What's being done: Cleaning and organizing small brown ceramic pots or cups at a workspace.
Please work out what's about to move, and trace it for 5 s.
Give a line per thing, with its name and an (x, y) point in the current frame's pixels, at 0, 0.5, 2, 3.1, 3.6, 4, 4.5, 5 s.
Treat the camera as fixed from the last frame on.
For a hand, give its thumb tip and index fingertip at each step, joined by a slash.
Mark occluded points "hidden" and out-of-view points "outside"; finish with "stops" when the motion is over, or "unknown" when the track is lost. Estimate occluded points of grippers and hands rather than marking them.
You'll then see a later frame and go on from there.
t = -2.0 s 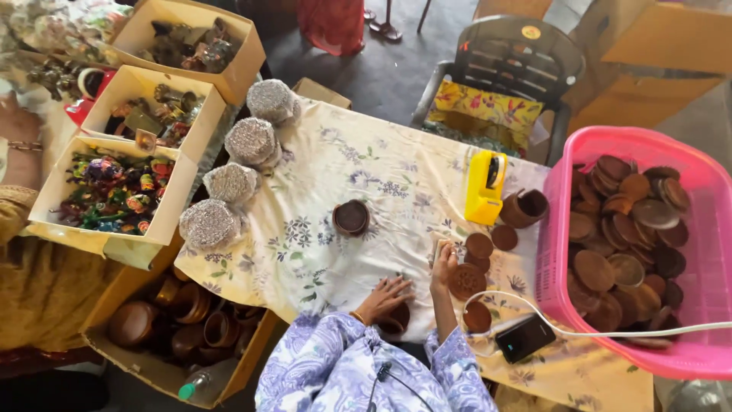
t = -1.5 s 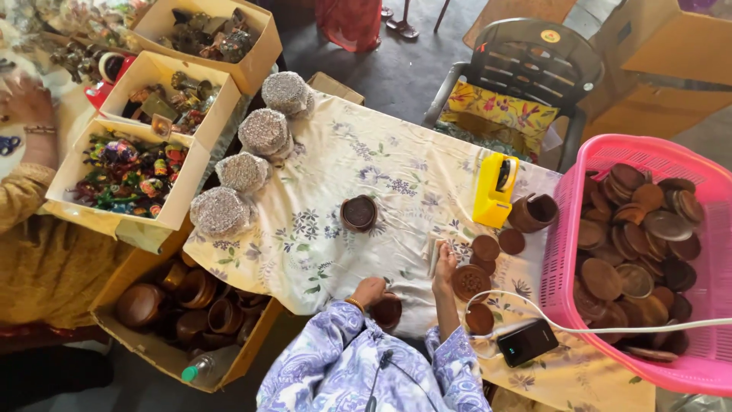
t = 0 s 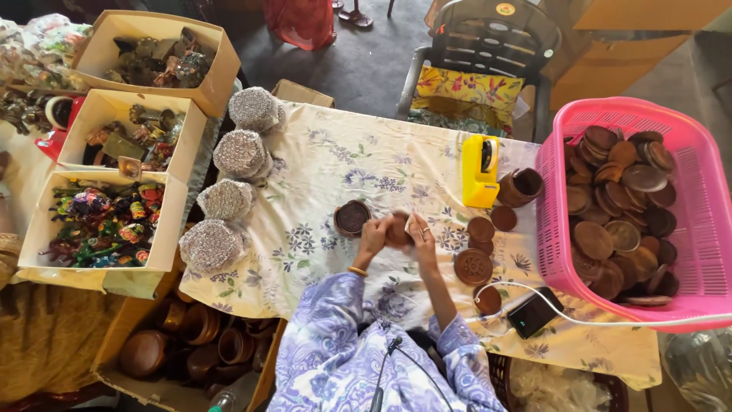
round brown lid: (397, 230) (399, 233) (412, 210) (400, 215) (412, 219) (411, 216) (403, 217) (393, 220)
small pale sandpaper piece: (411, 225) (412, 224) (403, 213) (400, 212) (442, 223) (393, 219) hidden hidden
left hand: (391, 216)/(394, 225) (397, 220)/(402, 229) (392, 206)/(408, 206) (384, 207)/(404, 204) (403, 211)/(414, 213) (384, 205)/(410, 207) (368, 205)/(399, 205) (370, 205)/(400, 204)
right hand: (413, 224)/(411, 214) (413, 227)/(410, 213) (396, 230)/(401, 205) (395, 227)/(404, 201) (421, 219)/(426, 214) (389, 234)/(396, 208) (384, 237)/(384, 213) (387, 236)/(390, 215)

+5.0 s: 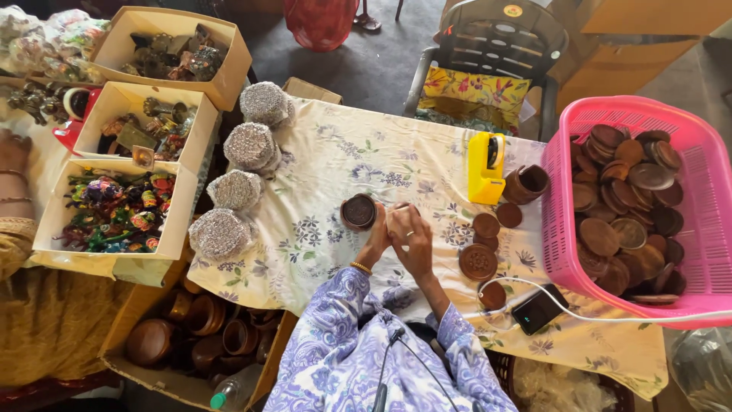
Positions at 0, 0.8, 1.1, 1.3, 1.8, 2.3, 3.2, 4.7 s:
round brown lid: (399, 219) (368, 197) (358, 183) (346, 164) (320, 170) (401, 214) (395, 216) (410, 240)
small pale sandpaper piece: hidden hidden hidden hidden hidden (423, 222) (391, 216) (415, 224)
left hand: (377, 203)/(406, 204) (366, 190)/(363, 183) (359, 179)/(355, 169) (344, 158)/(341, 153) (319, 171)/(320, 165) (390, 204)/(397, 201) (370, 207)/(402, 200) (401, 212)/(409, 225)
right hand: (393, 232)/(397, 212) (359, 269)/(359, 270) (336, 279)/(339, 281) (335, 332)/(333, 334) (421, 311)/(419, 309) (431, 218)/(431, 209) (398, 216)/(396, 197) (419, 220)/(411, 214)

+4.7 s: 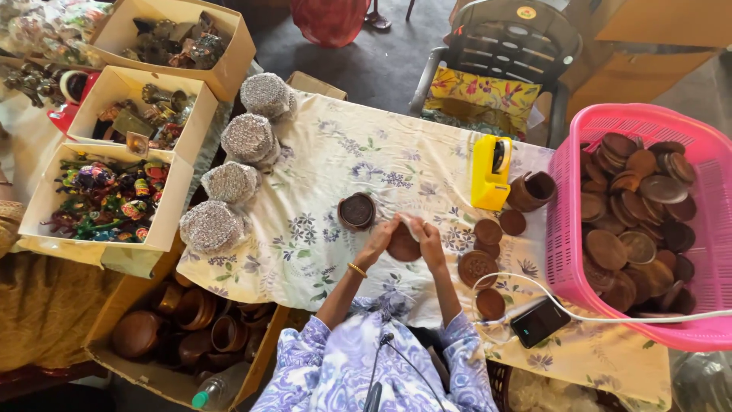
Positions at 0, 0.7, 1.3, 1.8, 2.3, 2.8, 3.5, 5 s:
round brown lid: (404, 241) (413, 246) (411, 238) (402, 224) (401, 240) (400, 230) (396, 236) (382, 245)
left hand: (396, 212)/(405, 226) (410, 229)/(411, 236) (403, 222)/(400, 240) (404, 221)/(401, 233) (404, 231)/(408, 239) (394, 218)/(393, 235) (398, 230)/(391, 228) (381, 237)/(388, 237)
right hand: (413, 222)/(406, 215) (424, 231)/(416, 221) (425, 226)/(417, 215) (418, 226)/(421, 213) (412, 230)/(414, 218) (412, 227)/(416, 215) (406, 237)/(414, 218) (410, 234)/(409, 238)

